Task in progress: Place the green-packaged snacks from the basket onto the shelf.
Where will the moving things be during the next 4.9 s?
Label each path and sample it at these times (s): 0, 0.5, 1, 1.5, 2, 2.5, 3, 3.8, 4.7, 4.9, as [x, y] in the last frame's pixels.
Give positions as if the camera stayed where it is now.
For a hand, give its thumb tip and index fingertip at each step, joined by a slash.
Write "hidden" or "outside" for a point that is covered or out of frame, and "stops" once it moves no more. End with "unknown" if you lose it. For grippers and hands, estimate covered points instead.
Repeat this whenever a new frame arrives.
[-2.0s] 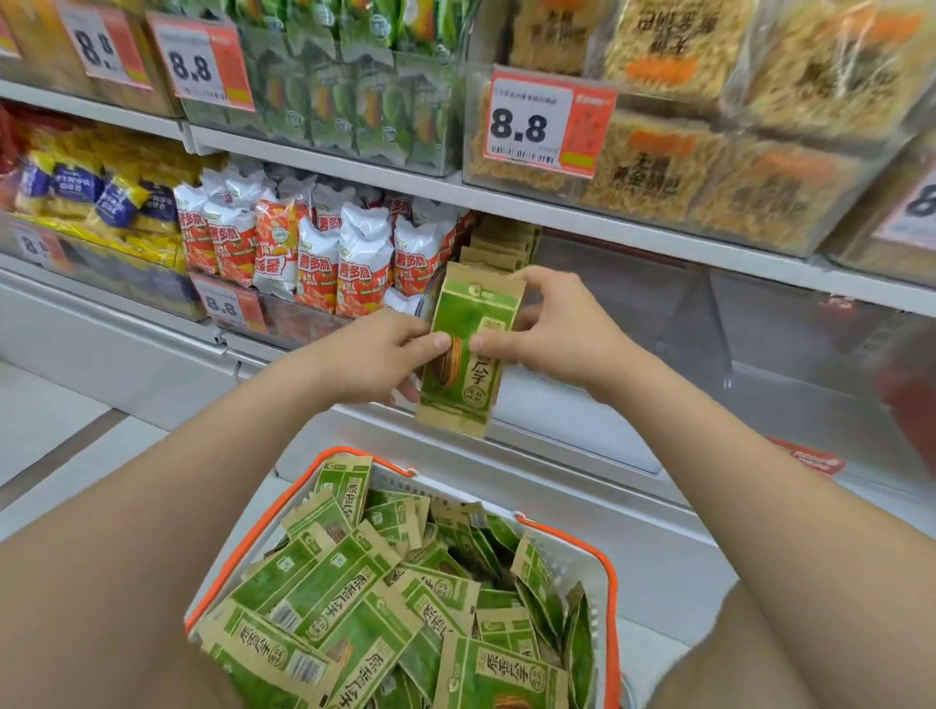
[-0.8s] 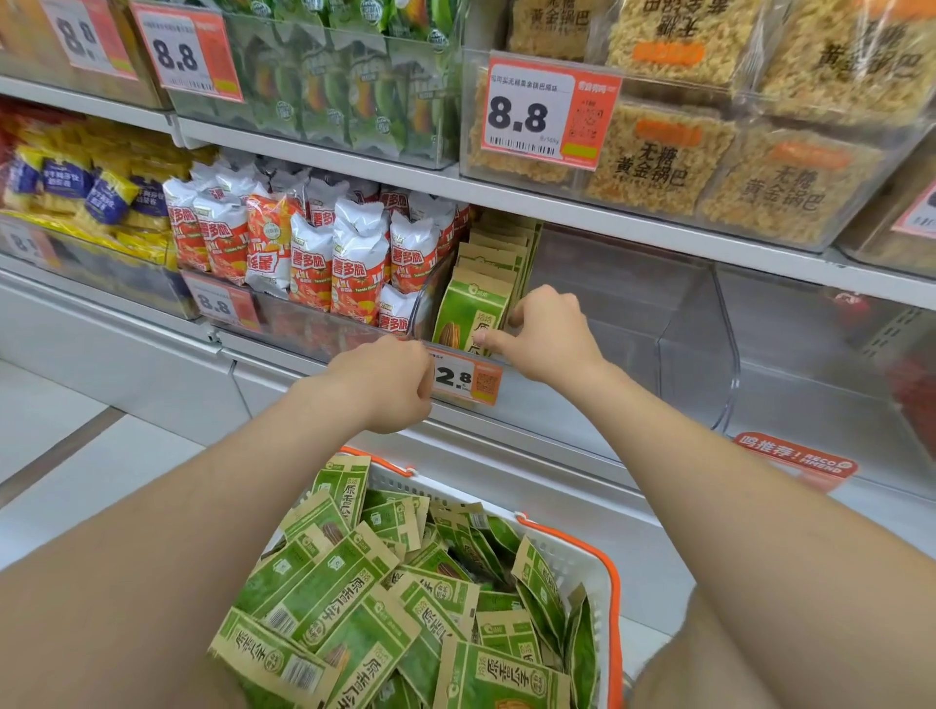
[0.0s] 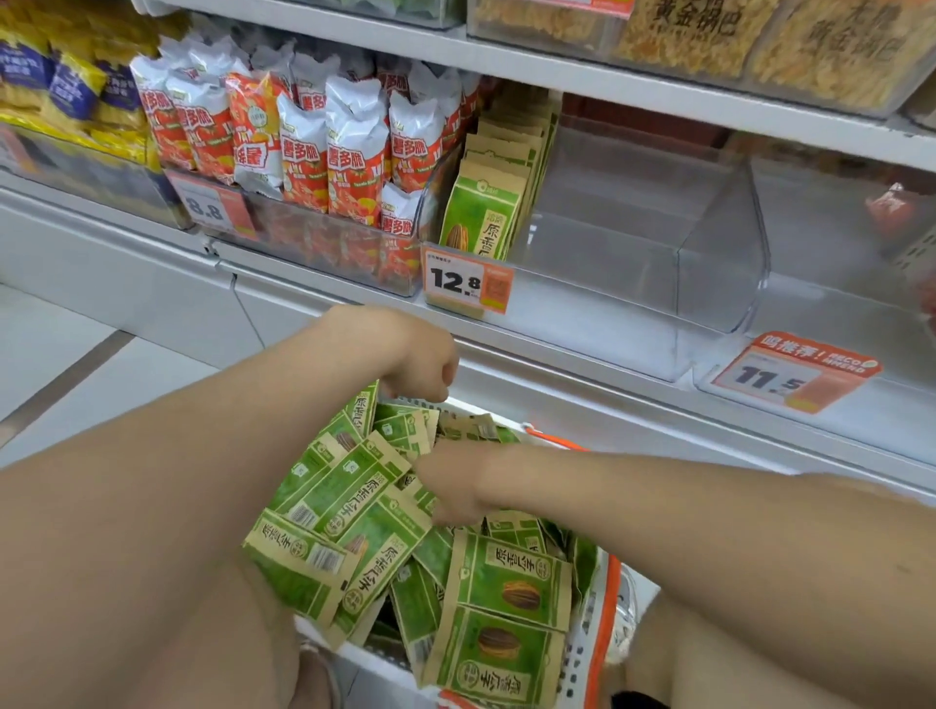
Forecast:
green sunflower seed packet: [424, 519] [416, 510] [427, 373] [472, 269] [550, 123] [482, 210] [479, 219] stops
green sunflower seed packet: [510, 582] [510, 582] [510, 582] [510, 582] [510, 582] [510, 582] [510, 582] [516, 591] [553, 340] [577, 222]
left hand: [444, 389]/[431, 386] [446, 386]/[439, 384] [414, 319]/[399, 338] [441, 206]/[474, 222] [438, 166]/[459, 175] [428, 256]/[436, 243] [495, 408]/[482, 406] [500, 607]/[504, 542] [504, 224]/[509, 263] [447, 193]/[469, 184]
right hand: [437, 510]/[452, 499] [421, 565]/[429, 470] [416, 413]/[430, 347] [508, 243]/[474, 253] [570, 128]/[580, 115] [488, 215]/[495, 220] [517, 310]/[501, 317] [536, 445]/[524, 441] [503, 285]/[528, 301] [555, 196]/[575, 193]

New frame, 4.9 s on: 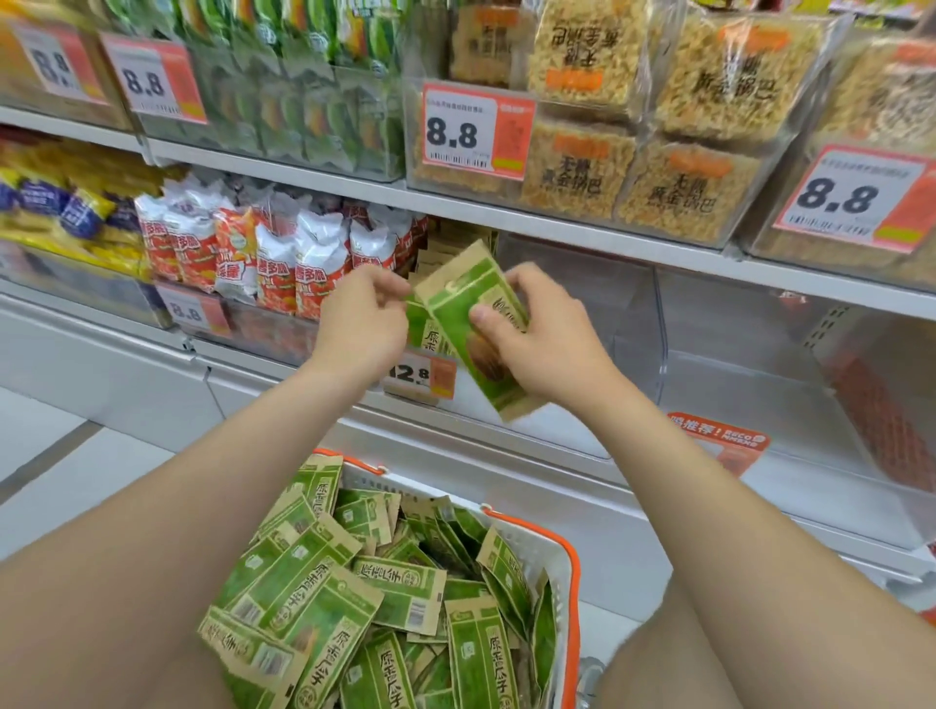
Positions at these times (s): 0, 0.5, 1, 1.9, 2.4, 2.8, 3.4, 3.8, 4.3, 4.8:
green sunflower seed packet: [484, 330] [484, 269] [463, 312] [424, 311] [425, 319] [411, 326] stops
green sunflower seed packet: outside outside outside outside outside outside outside outside [473, 565] [490, 476]
left hand: [392, 301]/[411, 294] [414, 329]/[428, 287] [421, 325]/[397, 265] [399, 289]/[398, 282] [394, 323]/[404, 287] [405, 334]/[415, 275] [446, 565]/[442, 550] [432, 554]/[442, 560] [446, 565]/[457, 477] [498, 491]/[470, 470]
right hand: [474, 307]/[493, 302] [490, 258]/[509, 233] [471, 303]/[477, 281] [416, 328]/[467, 292] [449, 331]/[439, 327] [485, 310]/[465, 319] [493, 590]/[487, 600] outside [455, 500]/[460, 500] [524, 410]/[515, 389]

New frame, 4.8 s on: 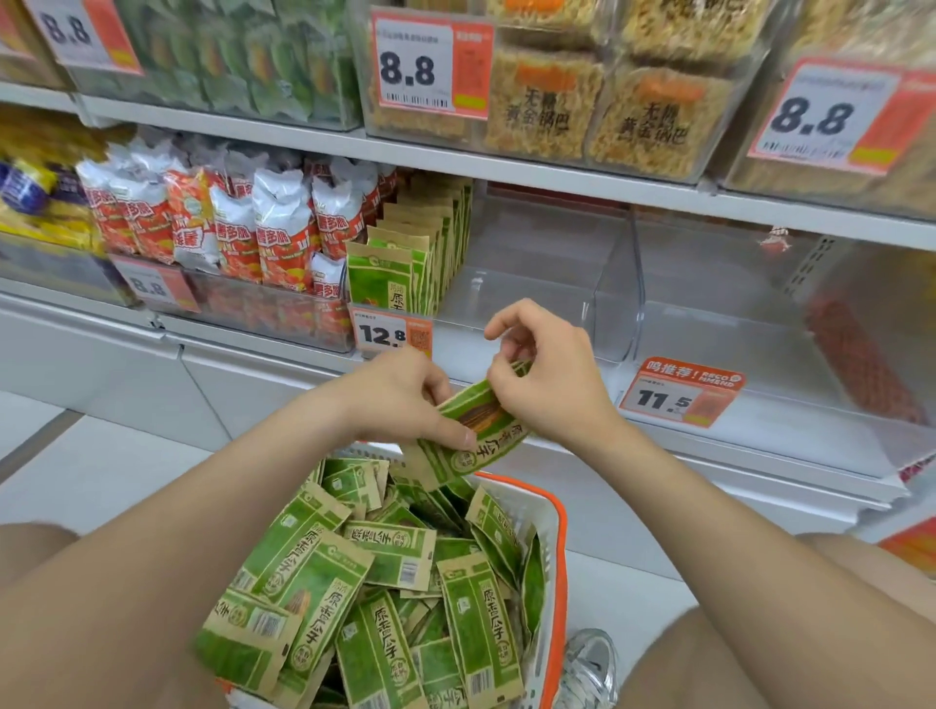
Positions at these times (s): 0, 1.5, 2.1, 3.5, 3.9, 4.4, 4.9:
green sunflower seed packet: [471, 431] [493, 239] [487, 231] stops
green sunflower seed packet: [389, 554] [389, 554] [389, 554] [389, 554] [387, 561] [393, 500] [386, 396]
left hand: [478, 444]/[449, 426] [433, 295]/[411, 223] [418, 288]/[412, 229] [392, 495]/[381, 482] [369, 461]/[381, 457] [350, 445]/[371, 445] [388, 349]/[386, 380]
right hand: [501, 362]/[490, 341] [494, 236]/[514, 225] [505, 241]/[516, 232] [434, 511]/[436, 516] [406, 548]/[410, 540] [406, 479]/[390, 465] [395, 368]/[394, 370]

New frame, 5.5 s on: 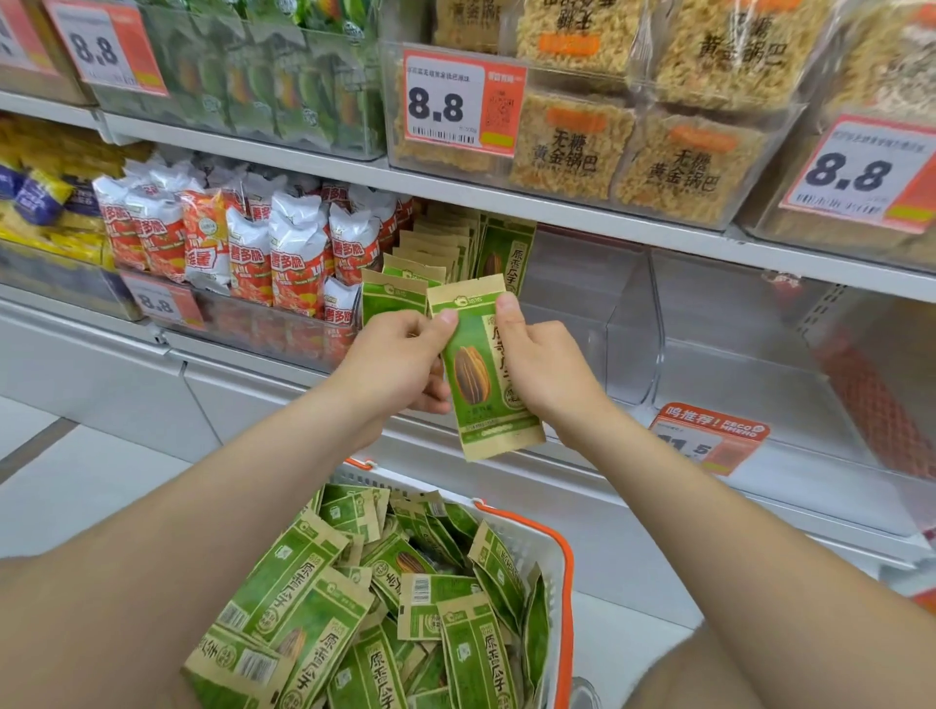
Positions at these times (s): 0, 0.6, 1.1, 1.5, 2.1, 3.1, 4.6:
green sunflower seed packet: [484, 368] [511, 279] [499, 266] [499, 255] [498, 263] stops
green sunflower seed packet: [477, 655] [477, 655] [477, 655] [477, 655] [477, 655] [492, 707] [488, 373]
left hand: [450, 310]/[443, 353] [446, 325]/[437, 273] [430, 326]/[432, 272] [429, 324]/[431, 273] [446, 331]/[438, 304] [412, 538]/[414, 529] [510, 467]/[472, 298]
right hand: [497, 294]/[492, 371] [524, 272]/[530, 268] [512, 274]/[544, 254] [497, 299]/[502, 279] [509, 299]/[491, 292] [489, 658]/[434, 626] [511, 310]/[496, 340]

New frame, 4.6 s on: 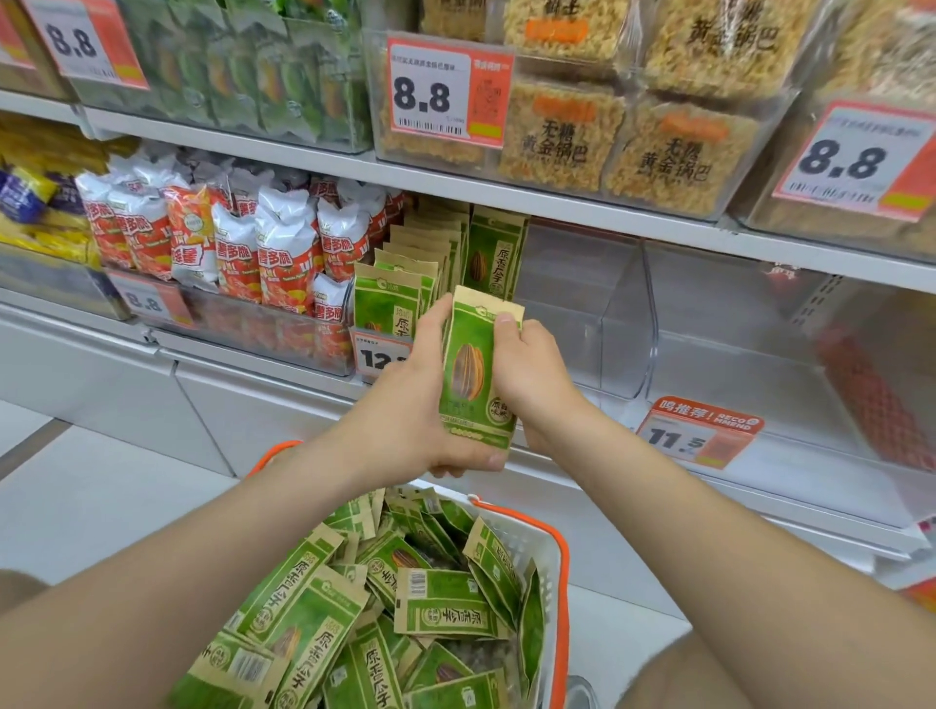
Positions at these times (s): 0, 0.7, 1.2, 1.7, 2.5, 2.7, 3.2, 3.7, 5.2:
green sunflower seed packet: [480, 368] [505, 285] [486, 265] [485, 266] [485, 266] [485, 266] [485, 266] [485, 266] hidden
green sunflower seed packet: [450, 604] [450, 604] [450, 604] [450, 604] [450, 604] [434, 611] [405, 584] [414, 403] [509, 275]
left hand: [502, 464]/[461, 293] [441, 346]/[442, 298] [434, 344]/[426, 306] [431, 347]/[423, 293] [403, 477]/[385, 466] [412, 487]/[391, 475] [360, 463]/[371, 456] [409, 430]/[407, 368] [425, 331]/[417, 272]
right hand: [503, 305]/[488, 335] [522, 259]/[540, 243] [506, 261]/[519, 246] [503, 283]/[532, 267] [439, 527]/[446, 528] [432, 610]/[431, 576] [362, 564]/[374, 513] [412, 307]/[406, 365] [530, 276]/[542, 260]

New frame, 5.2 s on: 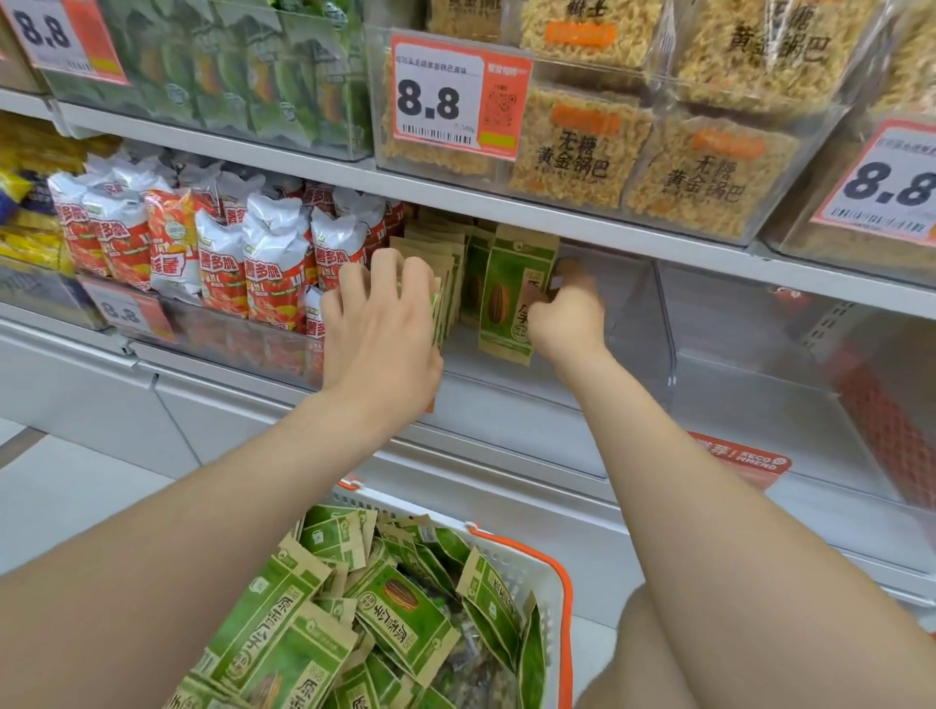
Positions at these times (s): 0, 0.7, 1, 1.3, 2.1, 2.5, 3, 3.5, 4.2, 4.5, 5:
green sunflower seed packet: [515, 294] [487, 293] [487, 293] [487, 293] [487, 293] [487, 293] [487, 293] [487, 293] [487, 293] [487, 293] hidden
green sunflower seed packet: [490, 596] [490, 596] [490, 596] [490, 596] [455, 569] [462, 585] [442, 457] [474, 416] [473, 351] [467, 326] [494, 302]
left hand: [425, 353]/[417, 291] [419, 356]/[425, 297] [420, 361]/[424, 314] [448, 453]/[431, 440] [427, 541]/[444, 539] [400, 536]/[408, 513] [417, 363]/[431, 422] [480, 370]/[460, 328] [504, 481]/[478, 285] [503, 420]/[462, 270] [421, 353]/[399, 314]
right hand: [537, 295]/[549, 278] [496, 298]/[532, 293] [509, 313]/[520, 310] [481, 379]/[470, 404] [483, 599]/[497, 607] [486, 554]/[466, 548] [484, 400]/[467, 383] [515, 363]/[482, 392] [488, 314]/[468, 357] [473, 302]/[457, 339] [505, 302]/[519, 291]

